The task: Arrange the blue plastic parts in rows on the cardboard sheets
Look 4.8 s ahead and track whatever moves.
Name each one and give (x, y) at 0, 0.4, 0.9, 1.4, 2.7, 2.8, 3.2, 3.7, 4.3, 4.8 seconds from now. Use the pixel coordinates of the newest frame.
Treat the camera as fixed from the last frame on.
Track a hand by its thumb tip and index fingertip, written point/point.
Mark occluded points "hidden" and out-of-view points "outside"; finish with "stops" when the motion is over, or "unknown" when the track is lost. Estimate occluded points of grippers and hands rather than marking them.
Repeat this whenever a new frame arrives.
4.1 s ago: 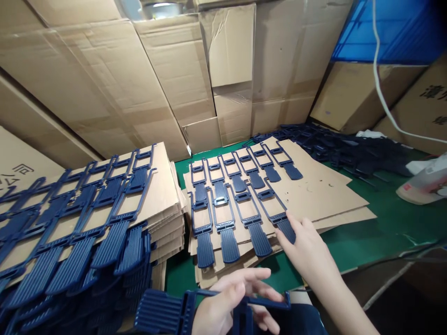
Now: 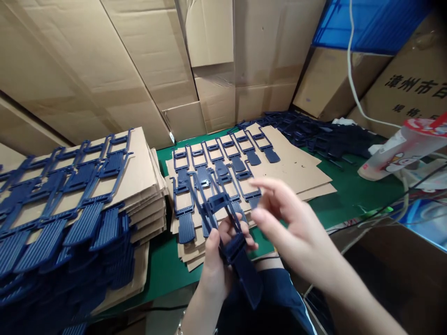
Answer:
blue plastic frame with ribbed paddle: (229, 233) (229, 231) (290, 187) (294, 192) (268, 186) (268, 186) (268, 186) (266, 183) stops
blue plastic frame with ribbed paddle: (213, 233) (206, 227) (226, 232) (214, 231) (232, 234) (237, 241) (237, 241) (245, 244) (232, 235) (300, 181)
left hand: (214, 229)/(241, 220) (214, 230)/(235, 216) (219, 226)/(237, 212) (198, 229)/(227, 211) (233, 256)/(249, 229) (231, 260)/(254, 233) (231, 250)/(253, 234) (241, 256)/(263, 241) (224, 238)/(245, 208) (253, 245)/(262, 227)
right hand: (252, 213)/(246, 184) (253, 278)/(245, 230) (298, 226)/(297, 204) (299, 217)/(299, 199) (277, 205)/(275, 192) (275, 204)/(274, 191) (273, 206)/(273, 191) (269, 200)/(271, 187) (270, 245)/(259, 218) (303, 203)/(311, 184)

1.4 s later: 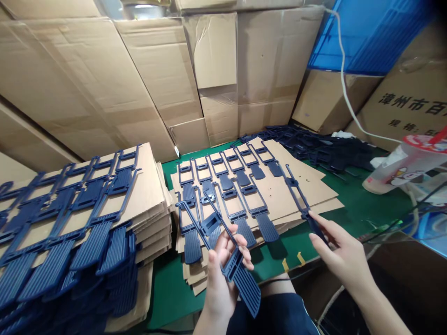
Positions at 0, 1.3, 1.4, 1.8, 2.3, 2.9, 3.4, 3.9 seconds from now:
blue plastic frame with ribbed paddle: (305, 208) (276, 201) (276, 200) (276, 200) stops
blue plastic frame with ribbed paddle: (226, 251) (244, 254) (250, 262) (250, 261) (258, 265) (246, 256) (309, 195) (303, 197)
left hand: (211, 250)/(237, 228) (248, 279)/(261, 248) (247, 285)/(266, 252) (246, 272)/(265, 253) (256, 280)/(276, 261) (239, 261)/(257, 225) (267, 267)/(275, 247) (266, 278)/(279, 272)
right hand: (311, 234)/(310, 214) (286, 220)/(283, 206) (285, 220)/(282, 205) (282, 221)/(281, 205) (278, 215)/(279, 201) (285, 267)/(270, 236) (314, 219)/(321, 199) (307, 213)/(314, 198)

